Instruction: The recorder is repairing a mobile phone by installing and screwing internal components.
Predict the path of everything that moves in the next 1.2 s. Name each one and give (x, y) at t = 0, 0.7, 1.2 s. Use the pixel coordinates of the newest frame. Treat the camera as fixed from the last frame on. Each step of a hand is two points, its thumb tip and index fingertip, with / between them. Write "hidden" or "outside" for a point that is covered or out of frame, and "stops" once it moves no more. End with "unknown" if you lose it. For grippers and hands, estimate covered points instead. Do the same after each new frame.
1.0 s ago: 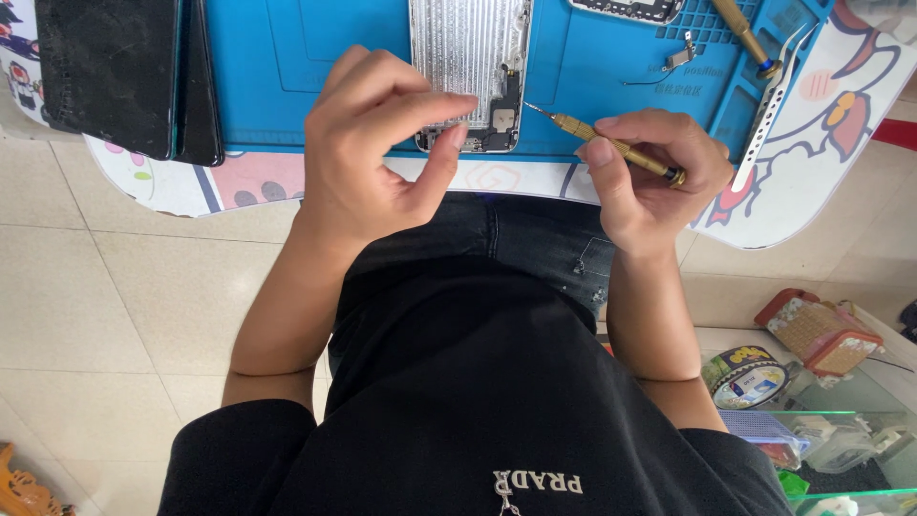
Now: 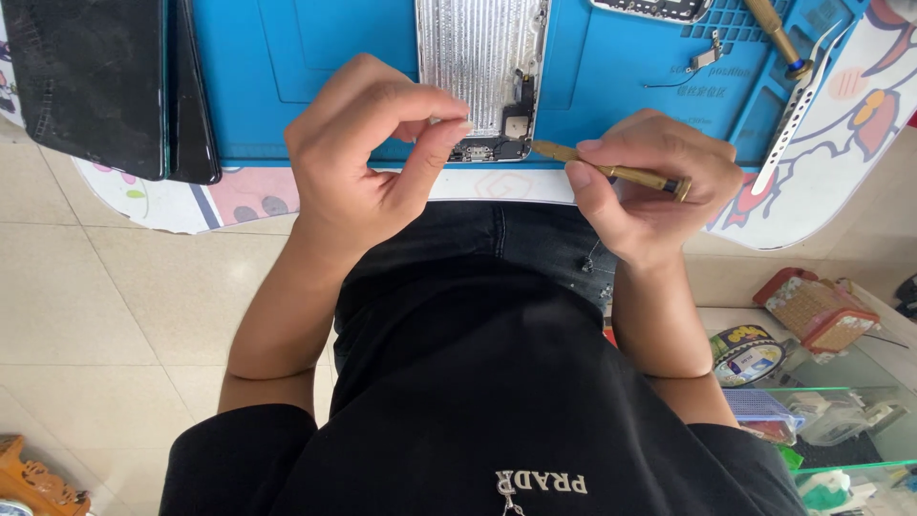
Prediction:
gold precision screwdriver: (609, 169) (569, 195) (616, 160)
left hand: (466, 113)/(453, 103) (461, 112)/(470, 88) (506, 159)/(501, 120)
right hand: (578, 158)/(596, 147) (528, 182)/(556, 174) (602, 165)/(614, 143)

